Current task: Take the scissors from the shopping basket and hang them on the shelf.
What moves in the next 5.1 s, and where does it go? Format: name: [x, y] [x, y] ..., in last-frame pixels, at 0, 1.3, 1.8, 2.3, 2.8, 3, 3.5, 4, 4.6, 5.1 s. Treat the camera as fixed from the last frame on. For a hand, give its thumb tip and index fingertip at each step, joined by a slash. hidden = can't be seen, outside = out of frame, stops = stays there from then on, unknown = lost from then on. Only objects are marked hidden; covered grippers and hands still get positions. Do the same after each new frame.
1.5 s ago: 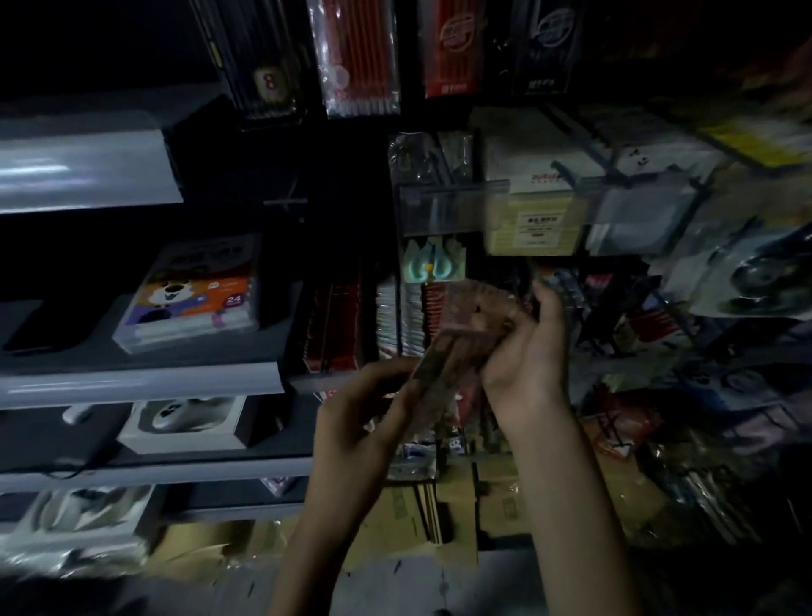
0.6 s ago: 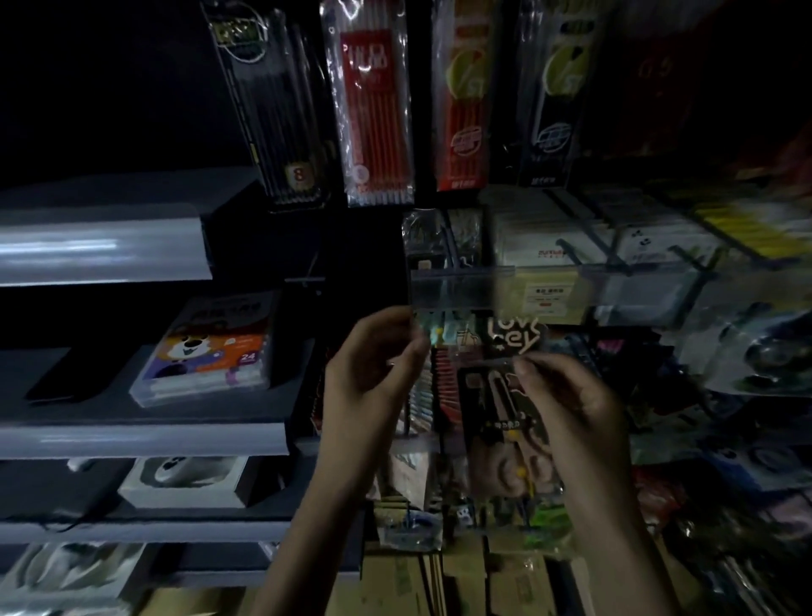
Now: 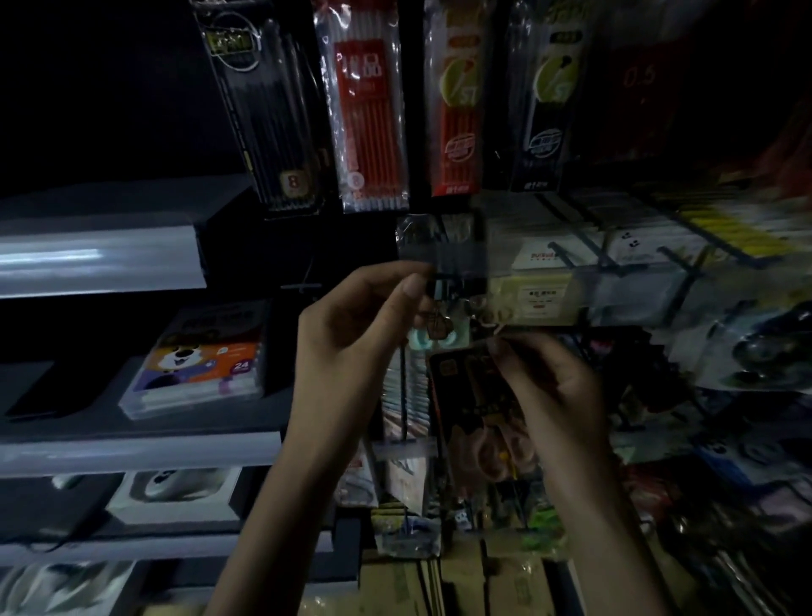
pink scissors pack: [482, 400] [451, 368] [446, 372] [451, 386] [442, 366] [444, 365] [445, 362] [449, 355] [441, 339] [445, 325]
clear plastic price tag holder: [444, 269] [451, 254] [446, 254] [448, 255] [446, 255] [447, 256] [451, 294] stops
left hand: [412, 285]/[430, 276] [416, 315]/[413, 278] [421, 318]/[412, 277] [420, 320]/[418, 282] [419, 321]/[413, 278] [417, 321]/[412, 280] [399, 341]/[411, 324] [416, 361]/[417, 349] [423, 389]/[413, 382] [416, 385]/[415, 380]
right hand: [501, 343]/[494, 336] [476, 305]/[470, 310] [463, 298]/[457, 310] [480, 319]/[485, 348] [473, 289]/[464, 304] [472, 288]/[465, 299] [472, 292]/[468, 302] [471, 325]/[477, 316] [456, 384]/[472, 372] [463, 371]/[479, 371]

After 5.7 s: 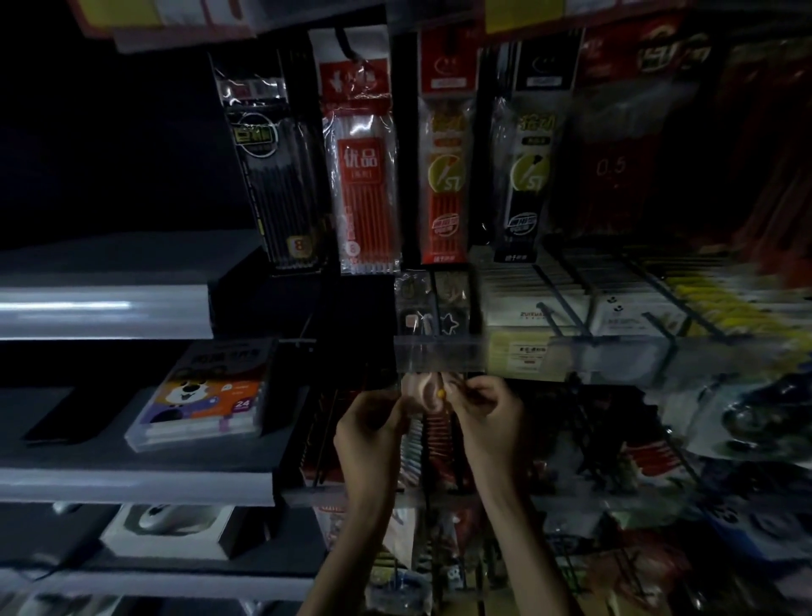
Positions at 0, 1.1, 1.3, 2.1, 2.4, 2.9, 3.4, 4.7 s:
left hand: [412, 401]/[409, 404] [407, 388]/[408, 384] [405, 390]/[406, 391] [416, 409]/[415, 384] [399, 439]/[392, 408] [212, 591]/[209, 558] outside unknown
right hand: [449, 381]/[464, 386] [448, 389]/[457, 384] [448, 391]/[457, 385] [446, 394]/[465, 375] [447, 441]/[464, 417] [258, 544]/[270, 509] outside unknown

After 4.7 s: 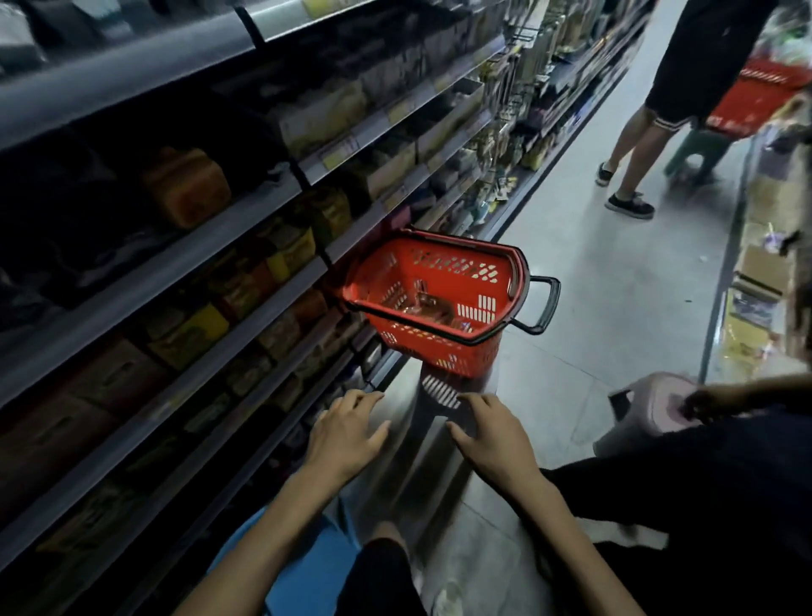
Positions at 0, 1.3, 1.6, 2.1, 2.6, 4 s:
teal scissors pack: hidden [408, 316] [408, 316] [408, 316] [416, 294] [415, 250]
purple scissors pack: hidden hidden hidden [437, 313] [437, 313] [436, 254]
left hand: [388, 422]/[379, 392] [412, 316]/[406, 317] [407, 313]/[404, 316] [406, 310]/[403, 316] [409, 298]/[401, 290] [425, 255]/[427, 258]
right hand: [448, 424]/[459, 401] [429, 327]/[429, 321] [428, 330]/[429, 313] [437, 307]/[431, 304] [442, 303]/[442, 301] [437, 240]/[467, 234]

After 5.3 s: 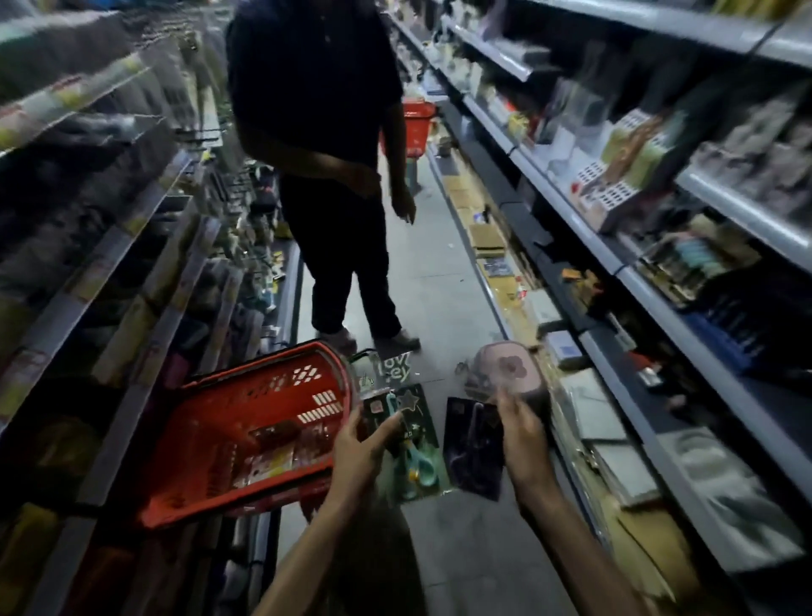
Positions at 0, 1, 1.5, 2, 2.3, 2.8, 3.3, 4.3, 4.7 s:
teal scissors pack: [403, 432] outside hidden hidden hidden hidden hidden hidden hidden
purple scissors pack: [475, 445] outside hidden hidden hidden hidden hidden hidden hidden
left hand: [408, 412]/[389, 399] outside unknown
right hand: [498, 392]/[481, 399] outside unknown

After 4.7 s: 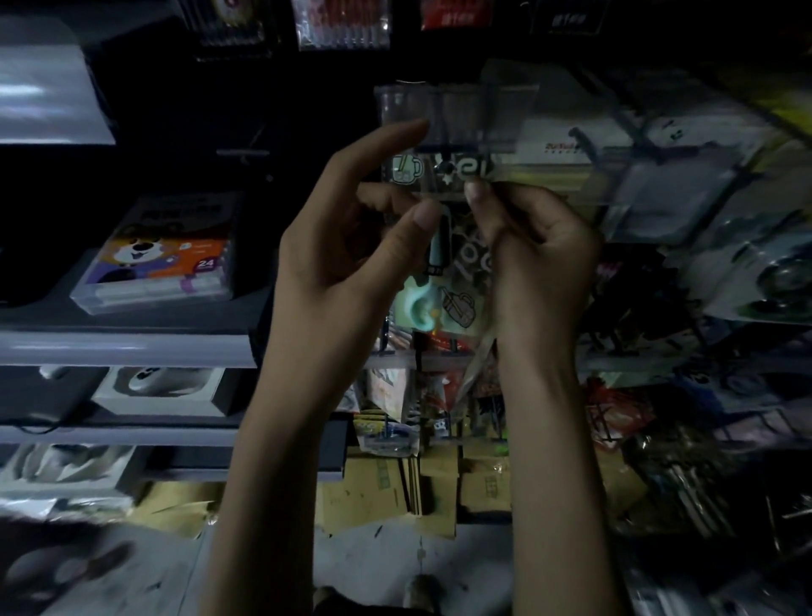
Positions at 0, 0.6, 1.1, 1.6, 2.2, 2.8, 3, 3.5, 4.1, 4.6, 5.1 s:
teal scissors pack: [438, 248] [426, 249] [426, 259] [427, 236] [437, 225] [430, 192] [427, 180] [420, 178] stops
purple scissors pack: [476, 337] [473, 331] [491, 350] [513, 395] [495, 387] [465, 344] [460, 329] [453, 330] [456, 328] [504, 382] [455, 391]
clear plastic price tag holder: [450, 118] [437, 178] stops
left hand: [426, 211]/[411, 135] [388, 245]/[397, 208] [391, 286]/[392, 270] [393, 292]/[395, 291] [403, 322]/[401, 322] [400, 281]/[398, 281] [397, 271]/[397, 268] [400, 271]/[391, 253] [412, 280]/[394, 252] [505, 409]/[493, 364] [433, 419]/[452, 394]
right hand: [480, 187]/[478, 186] [468, 192]/[468, 200] [476, 199]/[475, 201] [465, 290]/[472, 296] [466, 294]/[478, 298] [460, 264]/[471, 245] [455, 257]/[469, 229] [437, 270]/[444, 248] [457, 253]/[486, 238] unknown

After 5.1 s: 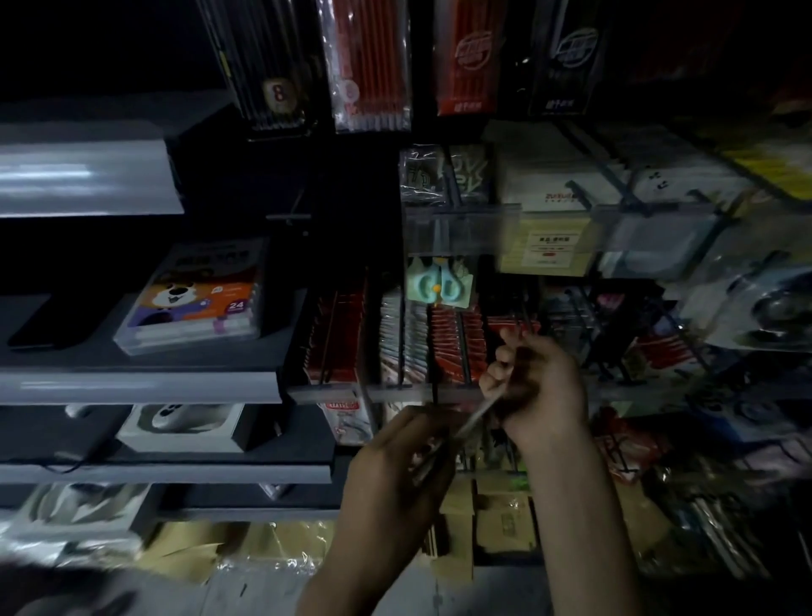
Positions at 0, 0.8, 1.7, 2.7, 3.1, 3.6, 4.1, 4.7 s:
purple scissors pack: [472, 422] [463, 359] [472, 328] [451, 302] [448, 304] [445, 314] [448, 311] [448, 305]
clear plastic price tag holder: [453, 231] [453, 231] [472, 228] [467, 188] stops
left hand: [453, 449]/[470, 425] [434, 383]/[438, 370] [413, 254]/[422, 229] [410, 243]/[416, 191] [400, 250]/[410, 194] [400, 253]/[413, 194] [410, 245]/[423, 187] [420, 254]/[429, 202]
right hand: [518, 344]/[506, 343] [495, 317]/[486, 312] [520, 286]/[506, 281] [500, 233]/[483, 258] [502, 240]/[482, 252] [498, 243]/[480, 257] [498, 238]/[481, 256] [483, 229]/[483, 232]

